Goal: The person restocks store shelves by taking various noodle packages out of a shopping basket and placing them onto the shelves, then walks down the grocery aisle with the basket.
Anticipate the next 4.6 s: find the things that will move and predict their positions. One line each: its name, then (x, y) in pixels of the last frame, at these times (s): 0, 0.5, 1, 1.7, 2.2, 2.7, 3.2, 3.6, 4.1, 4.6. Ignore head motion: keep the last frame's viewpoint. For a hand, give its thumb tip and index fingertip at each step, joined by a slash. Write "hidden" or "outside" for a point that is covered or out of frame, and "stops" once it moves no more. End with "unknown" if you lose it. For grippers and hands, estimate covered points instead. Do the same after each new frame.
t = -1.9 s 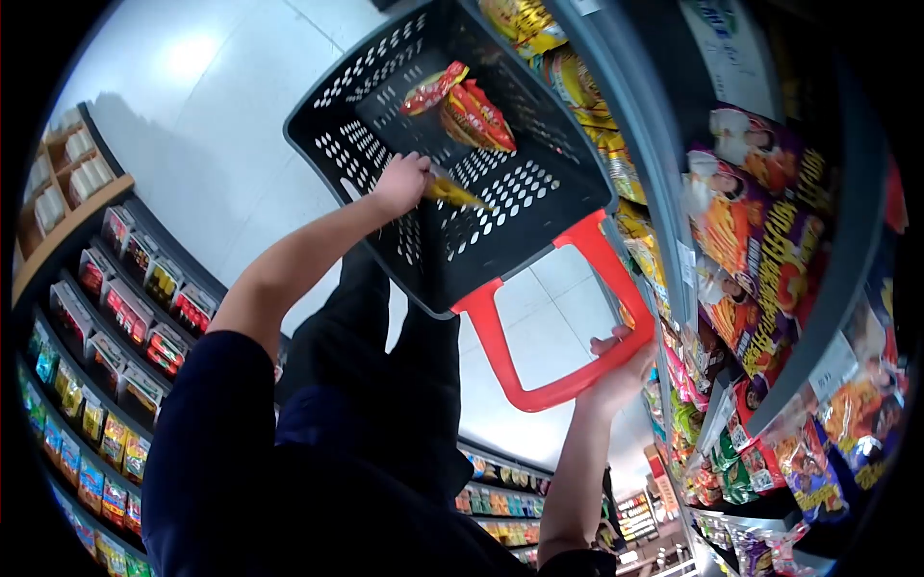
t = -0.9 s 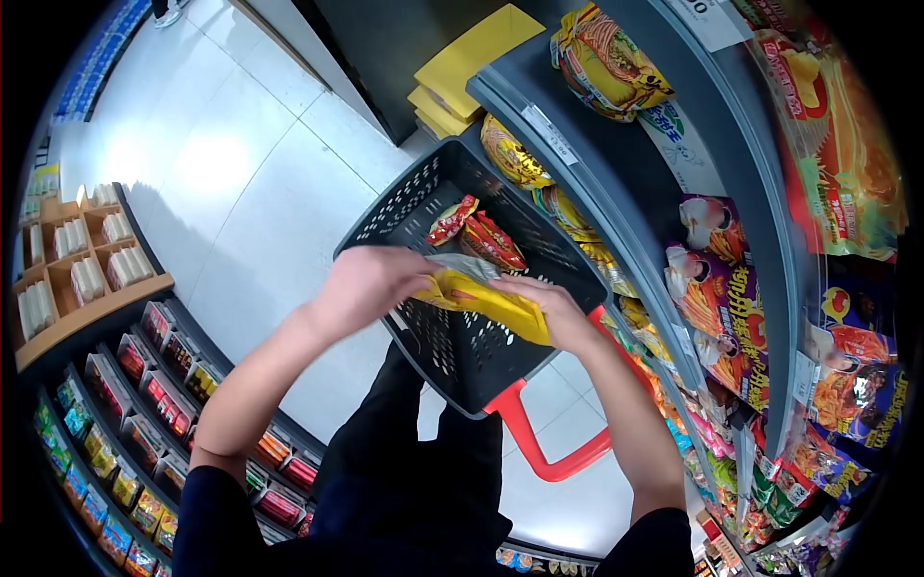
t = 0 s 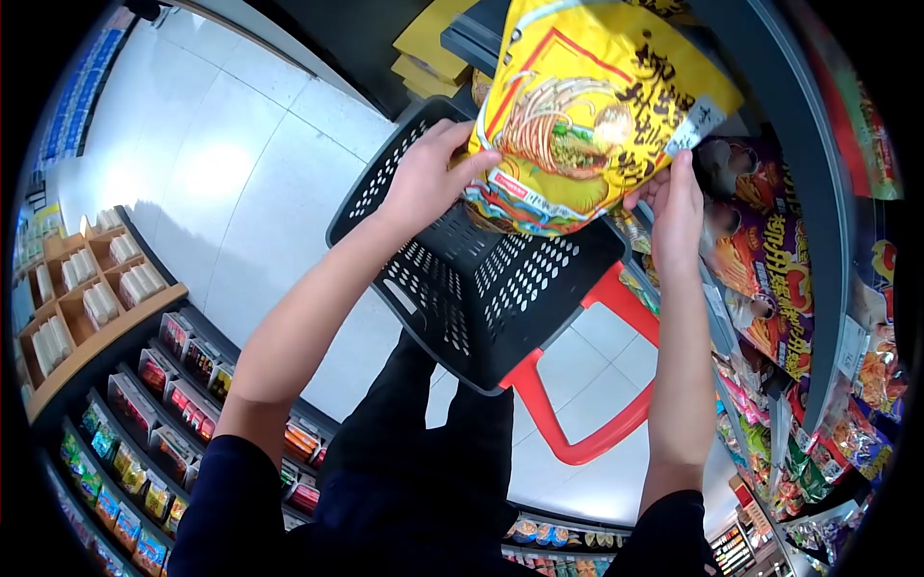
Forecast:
yellow noodle bag: (592, 115) (456, 219) (484, 196) (586, 96) (603, 30) outside outside (575, 24) stops
dark red noodle bag with yellow edges: (454, 183) (454, 183) (454, 183) (454, 183) (454, 183) (454, 183) (454, 183) (454, 183) (445, 172) (434, 177)
left hand: (498, 158)/(483, 136) (436, 273)/(435, 268) (417, 237)/(419, 231) (430, 46)/outside (474, 16)/outside outside outside (418, 231)/(423, 222) (437, 205)/(442, 203) (432, 203)/(426, 204)
right hand: (684, 150)/(640, 155) (529, 261)/(534, 215) (560, 235)/(567, 192) (615, 208)/(640, 169) (630, 90)/(639, 81) (639, 3)/(635, 29) (610, 39)/(644, 37) (582, 266)/(589, 207) (565, 277)/(562, 245) (559, 257)/(555, 231)

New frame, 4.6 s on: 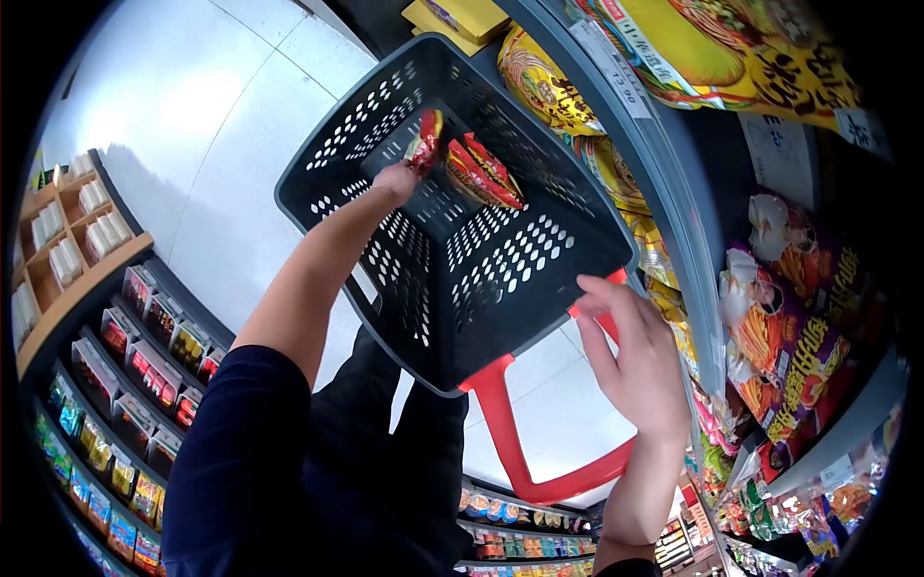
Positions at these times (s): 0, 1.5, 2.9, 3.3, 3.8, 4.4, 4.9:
black shopping basket with red handle: (459, 216) (459, 216) (459, 216) (459, 216) (383, 166) (380, 170) (397, 215)
red and yellow noodle bag with green lettering: (472, 175) (472, 175) (472, 175) (472, 175) (443, 138) (404, 176) (451, 495)

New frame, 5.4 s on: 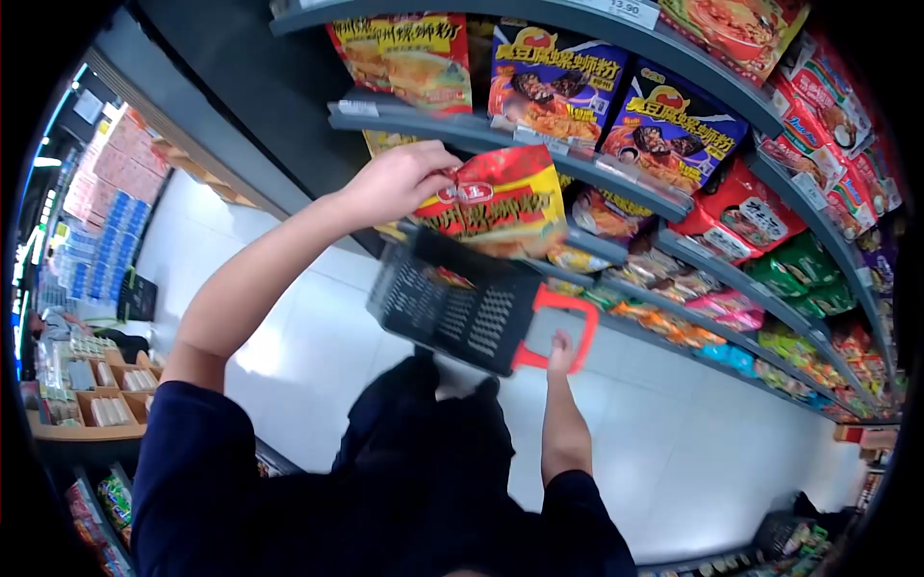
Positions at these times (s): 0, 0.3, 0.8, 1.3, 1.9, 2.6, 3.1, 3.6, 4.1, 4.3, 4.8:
black shopping basket with red handle: (459, 303) (490, 313) (492, 326) (508, 321) (470, 309) (528, 331) (504, 344) (516, 306) (507, 321) (501, 308) (501, 308)
red and yellow noodle bag with green lettering: (494, 202) (495, 287) (492, 326) (491, 278) (466, 269) (480, 284) (457, 270) (452, 286) (457, 275) (467, 231) (492, 116)
left hand: (449, 181)/(453, 168) (459, 279)/(472, 272) (474, 311)/(481, 307) (470, 264)/(477, 260) (445, 259)/(454, 254) (459, 267)/(470, 262) (429, 256)/(436, 251) (425, 276)/(436, 267) (429, 264)/(440, 255) (442, 206)/(452, 195) (447, 16)/(441, 10)
right hand: (554, 334)/(556, 329) (494, 310)/(489, 313) (495, 345)/(504, 337) (469, 329)/(482, 311) (474, 329)/(485, 310) (476, 332)/(488, 313) (429, 318)/(440, 306) (438, 288)/(446, 273) (445, 294)/(447, 282) (507, 268)/(509, 258) (522, 139)/(535, 132)

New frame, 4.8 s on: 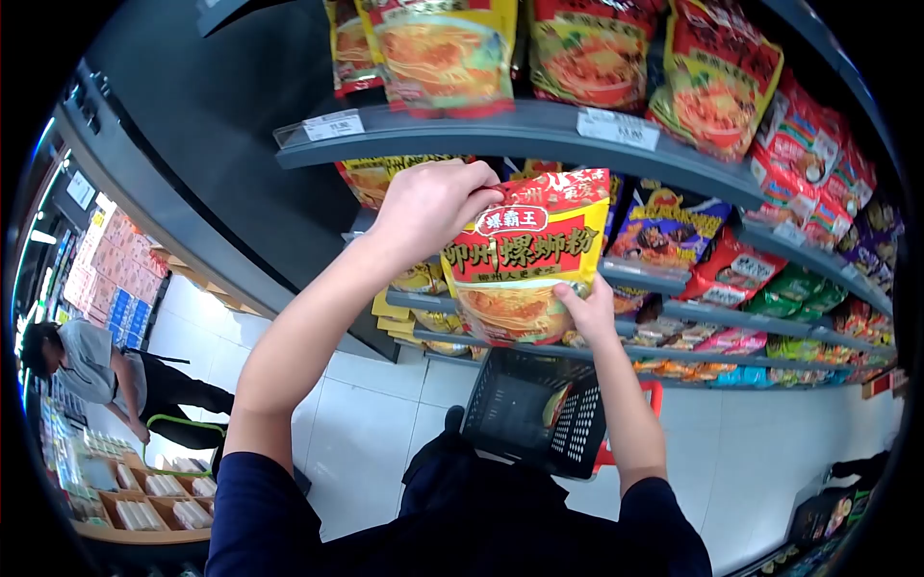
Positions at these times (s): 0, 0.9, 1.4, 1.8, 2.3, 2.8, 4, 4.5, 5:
black shopping basket with red handle: (537, 411) (537, 411) (537, 411) (537, 411) (537, 411) (537, 411) (537, 411) (537, 411) (562, 423)
red and yellow noodle bag with green lettering: (523, 260) (385, 122) (395, 319) (372, 292) (247, 75) (332, 52) (341, 86) stops
left hand: (497, 195)/(487, 185) (312, 203)/(306, 169) (355, 339)/(358, 330) (333, 329)/(333, 317) (225, 136)/(211, 126) (290, 92)/(294, 85) (274, 199)/(280, 189) (488, 394)/(492, 397) (576, 408)/(563, 403)
right hand: (556, 284)/(561, 269) (397, 150)/(407, 138) (417, 314)/(420, 310) (386, 295)/(390, 286) (267, 72)/(272, 66) (379, 43)/(378, 2) (574, 238)/(585, 211) (655, 417)/(674, 414) (650, 413)/(653, 410)

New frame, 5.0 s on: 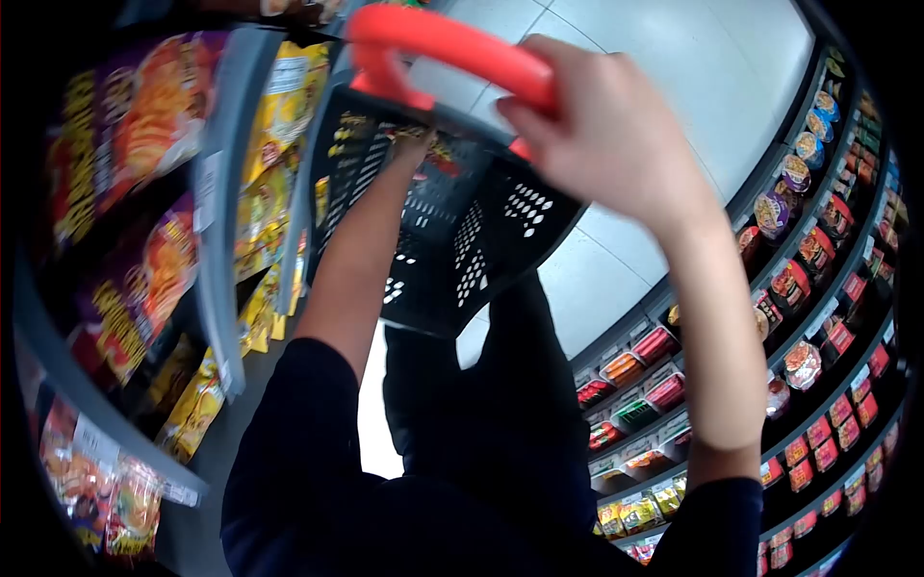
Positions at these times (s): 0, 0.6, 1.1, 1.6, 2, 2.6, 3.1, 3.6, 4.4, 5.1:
black shopping basket with red handle: (440, 209) (418, 225) (416, 227) (400, 177) (420, 175) stops
red noodle bag with yellow title band: (430, 149) (415, 178) (421, 240) (331, 380) (235, 499) (195, 537) (167, 511) (160, 504) (159, 506) (160, 521)
left hand: (439, 128)/(423, 138) (397, 175)/(399, 196) (397, 260)/(406, 260) (300, 456)/(293, 441) (210, 565)/(217, 556) (218, 563)/(204, 559) (188, 524)/(179, 516) (172, 520)/(161, 505) (169, 516)/(160, 503) (176, 521)/(169, 510)
right hand: (521, 104)/(520, 76) (458, 125)/(462, 102) (427, 148)/(439, 116) (378, 114)/(272, 8) (229, 538)/(195, 501) outside/(191, 571) (170, 539)/(158, 527) (153, 522)/(139, 512) (149, 514)/(110, 511) (187, 529)/(161, 538)

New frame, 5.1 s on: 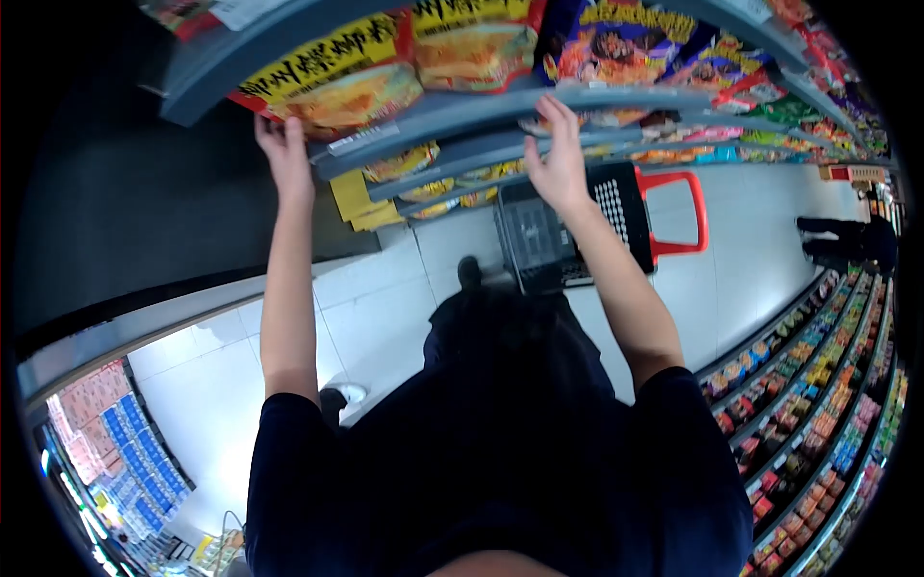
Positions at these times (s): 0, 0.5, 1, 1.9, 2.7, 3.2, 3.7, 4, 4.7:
black shopping basket with red handle: (575, 231) (575, 228) (567, 224) (588, 279) (629, 253) (643, 243) (671, 233) (688, 222) (718, 195)
left hand: (293, 116)/(260, 113) (427, 285)/(422, 279) (471, 334)/(465, 325) (625, 316)/(625, 309) (672, 353)/(671, 338) (674, 295)/(665, 287) (717, 255)/(699, 246) (733, 237)/(719, 233) (754, 198)/(743, 191)
right hand: (533, 138)/(546, 100) (681, 244)/(685, 227) (701, 229)/(702, 223) (677, 377)/(679, 369) (663, 337)/(658, 326) (669, 307)/(671, 310) (718, 276)/(709, 278) (741, 261)/(734, 262) (762, 218)/(756, 221)

